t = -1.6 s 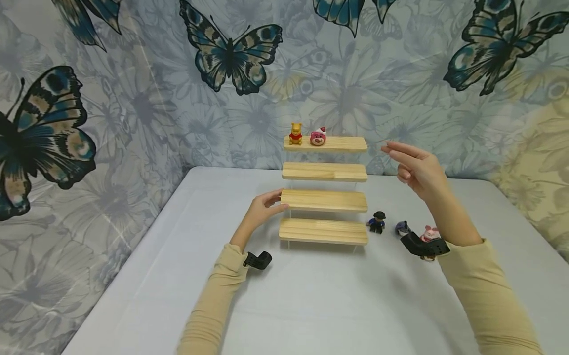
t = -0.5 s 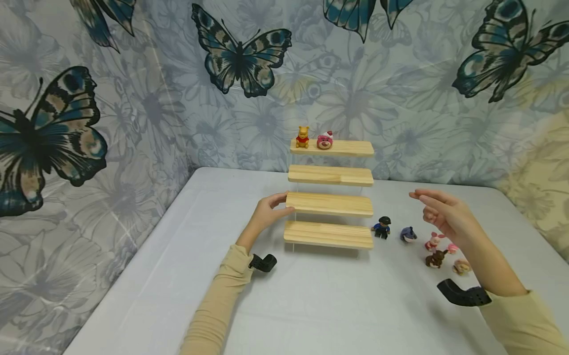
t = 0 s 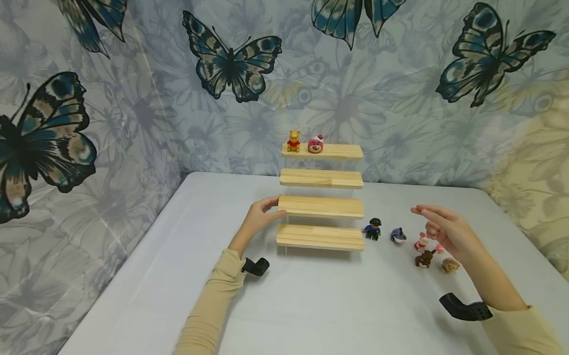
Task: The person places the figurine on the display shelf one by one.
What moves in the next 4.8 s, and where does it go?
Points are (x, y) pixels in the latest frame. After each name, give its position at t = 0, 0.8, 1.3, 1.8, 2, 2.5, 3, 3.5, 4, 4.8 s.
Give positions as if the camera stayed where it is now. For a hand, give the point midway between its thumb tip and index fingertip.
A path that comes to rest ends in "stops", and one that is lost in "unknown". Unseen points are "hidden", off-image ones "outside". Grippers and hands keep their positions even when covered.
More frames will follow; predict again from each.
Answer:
brown kangaroo figurine: (425, 258) (425, 258) (425, 258) (425, 258) (422, 258) (423, 257) (421, 256) (418, 247) (412, 235) (396, 213)
right hand: (429, 210) (438, 233) (439, 240) (433, 247) (431, 250) (433, 252) (431, 250) (428, 242) (422, 230) (405, 206)

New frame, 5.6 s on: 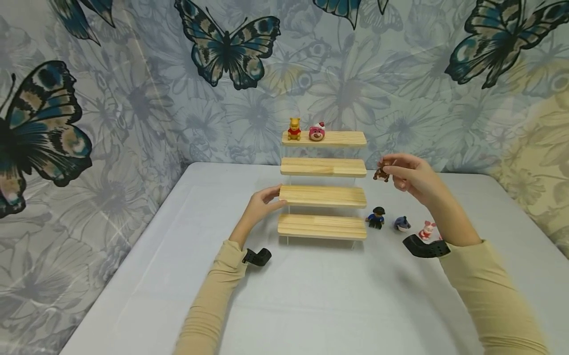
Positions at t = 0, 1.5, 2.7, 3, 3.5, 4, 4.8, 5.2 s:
brown kangaroo figurine: (382, 172) (349, 140) (340, 133) stops
right hand: (391, 162) (357, 129) (345, 121) (345, 121) (356, 123) (360, 131) (371, 142) (395, 153)

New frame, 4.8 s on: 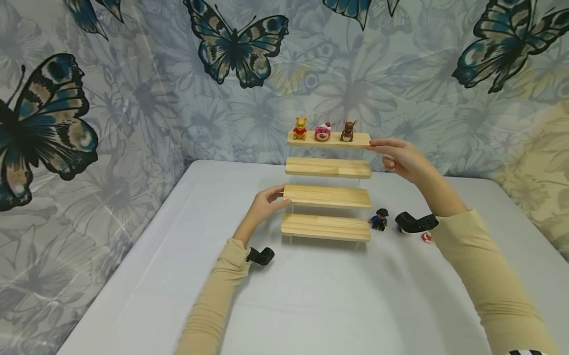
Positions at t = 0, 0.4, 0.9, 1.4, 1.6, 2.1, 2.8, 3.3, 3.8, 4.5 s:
right hand: (378, 143) (402, 154) (429, 176) (455, 200) (455, 205) (463, 221) (471, 238) (474, 245) (473, 249) (473, 251)

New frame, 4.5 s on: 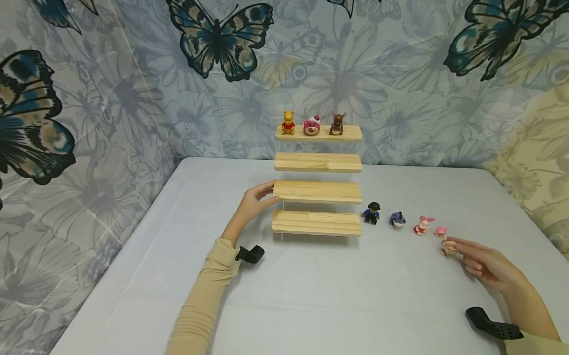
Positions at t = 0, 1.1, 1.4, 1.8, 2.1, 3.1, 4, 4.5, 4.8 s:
tan round-headed figurine: (449, 248) (449, 247) (449, 246) (444, 243) (445, 239) (441, 220) (435, 197) (416, 188) (400, 176)
right hand: (464, 243) (463, 243) (463, 241) (462, 238) (461, 235) (455, 214) (447, 191) (428, 180) (410, 168)

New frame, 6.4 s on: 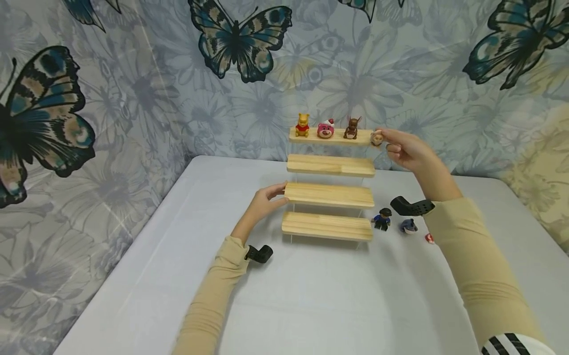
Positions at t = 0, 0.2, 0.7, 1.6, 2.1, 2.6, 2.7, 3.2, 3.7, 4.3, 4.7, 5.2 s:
right hand: (388, 128) (387, 125) (386, 120) (383, 122) (386, 123) (388, 124) (389, 124) (395, 132) (398, 143) (409, 165) (409, 179) (403, 191)

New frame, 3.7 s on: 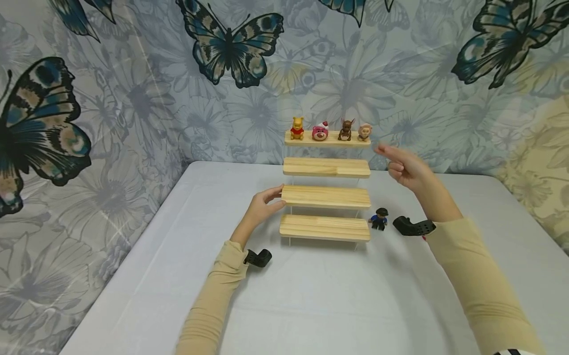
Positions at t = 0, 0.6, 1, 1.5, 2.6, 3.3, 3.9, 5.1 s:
right hand: (391, 143) (402, 164) (402, 178) (398, 190) (390, 199) (388, 208) (389, 209) (391, 197)

